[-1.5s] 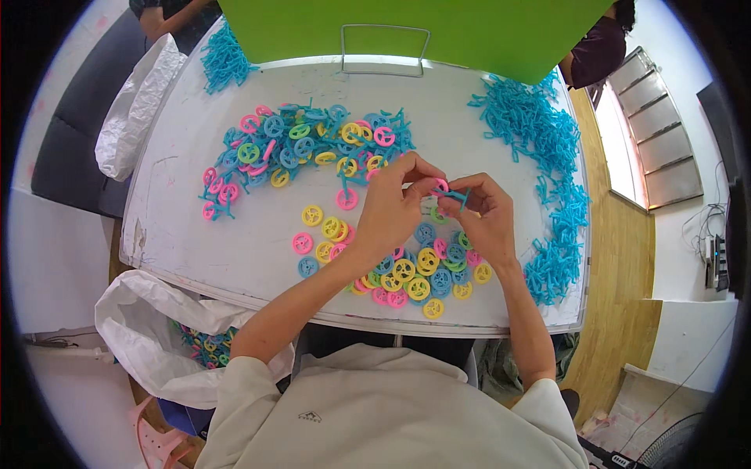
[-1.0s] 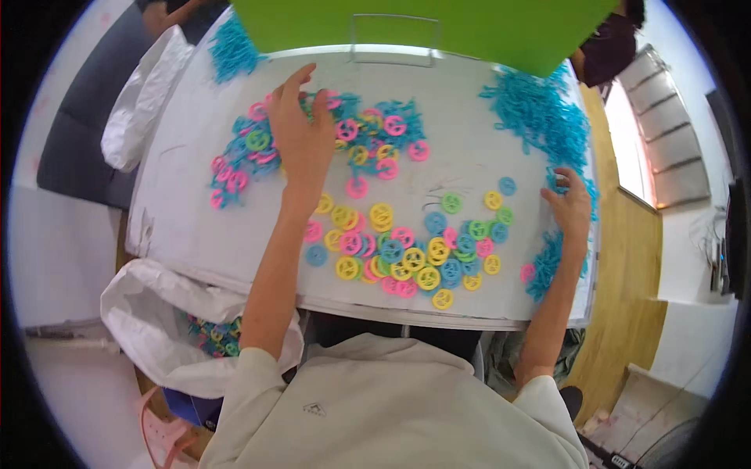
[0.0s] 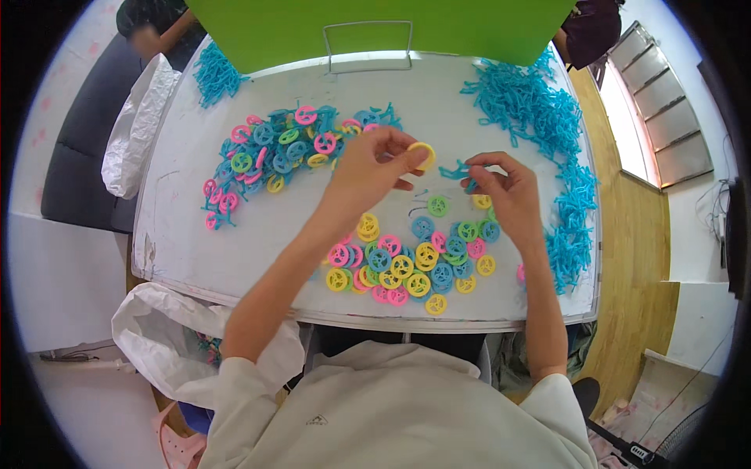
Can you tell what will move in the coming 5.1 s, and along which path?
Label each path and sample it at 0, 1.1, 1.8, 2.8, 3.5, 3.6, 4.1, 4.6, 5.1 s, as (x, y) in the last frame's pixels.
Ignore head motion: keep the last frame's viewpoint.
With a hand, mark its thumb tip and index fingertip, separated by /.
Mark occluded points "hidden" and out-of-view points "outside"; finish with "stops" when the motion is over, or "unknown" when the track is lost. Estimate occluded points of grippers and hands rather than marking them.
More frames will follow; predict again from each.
yellow toy wheel: (421, 156) (429, 177) (437, 169) (463, 163) (515, 189) (508, 190) (471, 194) (462, 199) hidden
yellow toy wheel: (482, 200) (482, 200) (482, 200) (482, 200) (464, 181) (451, 167) (431, 167) (432, 165) (426, 172)
blue toy bicycle frame: (458, 174) (457, 188) (459, 174) (477, 156) (506, 152) (492, 158) (462, 172) (460, 168) (453, 174)
left hand: (422, 153)/(414, 154) (432, 174)/(429, 173) (428, 165)/(433, 155) (454, 168)/(457, 158) (463, 191)/(464, 178) (450, 182)/(454, 170) (433, 161)/(434, 155) (432, 163)/(431, 162) (425, 167)/(423, 167)
right hand: (473, 170)/(469, 163) (454, 195)/(449, 179) (454, 181)/(455, 160) (485, 157)/(486, 139) (514, 149)/(500, 142) (494, 154)/(484, 151) (461, 170)/(460, 165) (457, 174)/(460, 154) (446, 183)/(448, 155)

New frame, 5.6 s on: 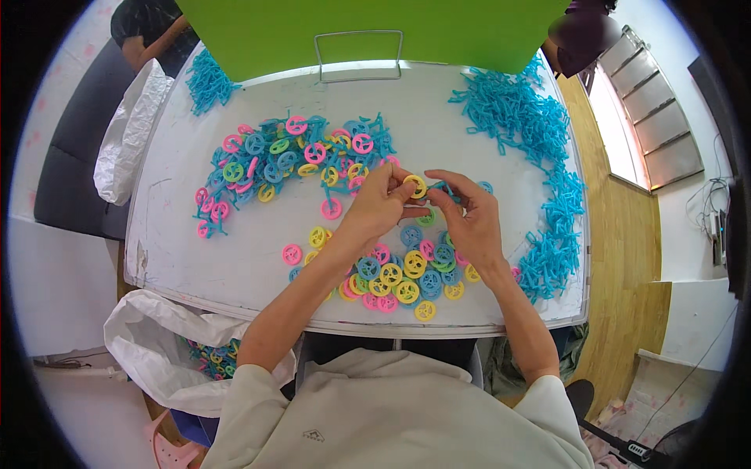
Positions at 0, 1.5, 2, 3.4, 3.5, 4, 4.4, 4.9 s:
yellow toy wheel: (414, 186) (424, 177) (306, 153) stops
green toy wheel: (427, 217) (427, 217) (427, 217) (417, 168) (423, 175) (415, 170) (411, 172) (408, 175)
left hand: (412, 181)/(415, 180) (416, 170)/(421, 163) (322, 116)/(319, 97) (420, 168)/(418, 172) (422, 169)/(420, 174) (416, 163)/(412, 170) (413, 168)/(409, 173) (408, 173)/(405, 173)
right hand: (433, 196)/(431, 174) (440, 192)/(439, 180) (535, 261)/(534, 236) (446, 174)/(447, 162) (445, 173)/(448, 160) (437, 181)/(433, 171) (434, 183)/(429, 175) (433, 184)/(428, 178)

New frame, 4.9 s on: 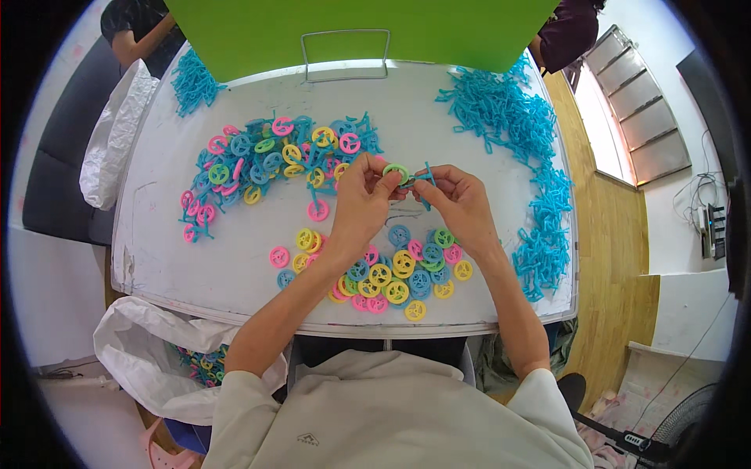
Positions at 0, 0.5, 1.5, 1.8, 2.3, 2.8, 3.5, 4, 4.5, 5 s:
green toy wheel: (395, 175) (409, 170) (412, 165) (446, 161) (458, 139) (434, 168) (437, 161) stops
green toy wheel: (445, 238) (445, 238) (445, 238) (445, 238) (424, 184) (405, 179) (401, 179) (407, 174) stops
blue toy bicycle frame: (422, 179) (429, 179) (430, 171) (470, 159) (448, 163) (434, 180) (425, 181) stops
left hand: (396, 173)/(392, 173) (403, 168)/(405, 161) (406, 172)/(404, 162) (430, 205)/(433, 186) (425, 190)/(421, 181) (403, 175)/(403, 177) (397, 174)/(403, 175) (400, 178)/(410, 156) (401, 183)/(409, 167) (407, 185)/(414, 177)
right hand: (420, 184)/(415, 178) (428, 180)/(427, 165) (433, 172)/(431, 165) (463, 156)/(454, 156) (457, 162)/(452, 157) (434, 183)/(438, 176) (425, 183)/(426, 182) (434, 173)/(431, 174) (434, 177)/(433, 179) (436, 175)/(427, 178)

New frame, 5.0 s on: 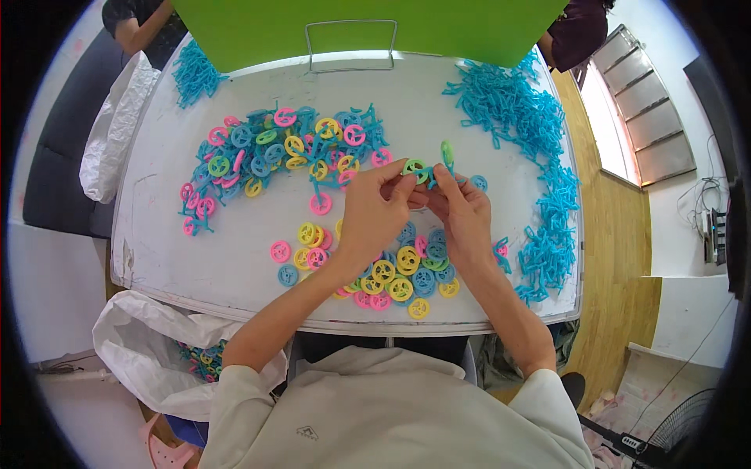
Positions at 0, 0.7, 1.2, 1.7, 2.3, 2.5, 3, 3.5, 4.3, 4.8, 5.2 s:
green toy wheel: (447, 155) (449, 157) (462, 165) (368, 117) stops
green toy wheel: (413, 169) (420, 170) (416, 166) (345, 132) (334, 129) stops
blue toy bicycle frame: (432, 176) (436, 176) (437, 169) (359, 131) (352, 126) stops
blue toy wheel: (406, 232) (406, 232) (406, 232) (406, 232) (406, 232) (405, 232) (410, 164) (401, 169) (418, 166) stops
blue toy bicycle frame: hidden hidden hidden hidden (560, 187) (523, 169) (444, 169) (437, 168) (444, 165) stops
left hand: (412, 179)/(419, 171) (418, 181)/(420, 163) (419, 178)/(424, 156) (355, 142)/(357, 122) (408, 211)/(418, 199) (398, 223)/(407, 215) (413, 160)/(413, 158) (402, 168)/(407, 156) (407, 164)/(416, 149) (407, 166)/(413, 153) (408, 167)/(414, 156)
right hand: (442, 170)/(432, 173) (446, 167)/(432, 173) (444, 174)/(447, 166) (534, 177)/(541, 154) (551, 192)/(554, 180) (529, 169)/(519, 166) (439, 178)/(431, 167) (430, 176)/(427, 166) (431, 179)/(443, 152) (430, 176)/(440, 176) (430, 177)/(434, 166)

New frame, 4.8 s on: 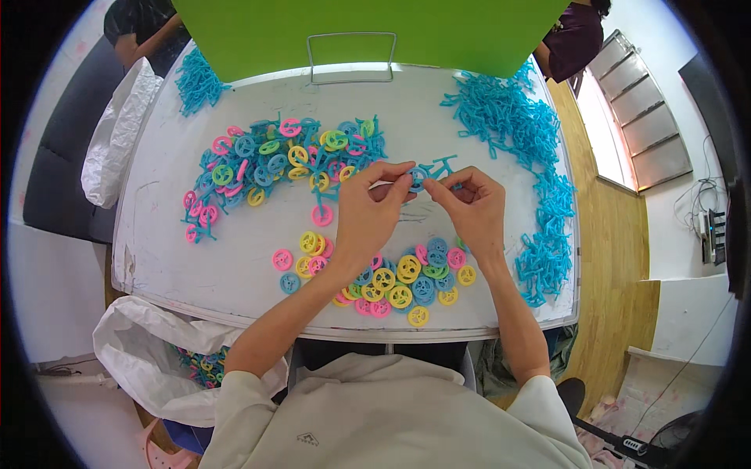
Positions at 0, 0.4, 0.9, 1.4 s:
right hand: (429, 186)/(439, 186) (429, 187)/(433, 177) (431, 194)/(427, 187) (440, 185)/(446, 155)

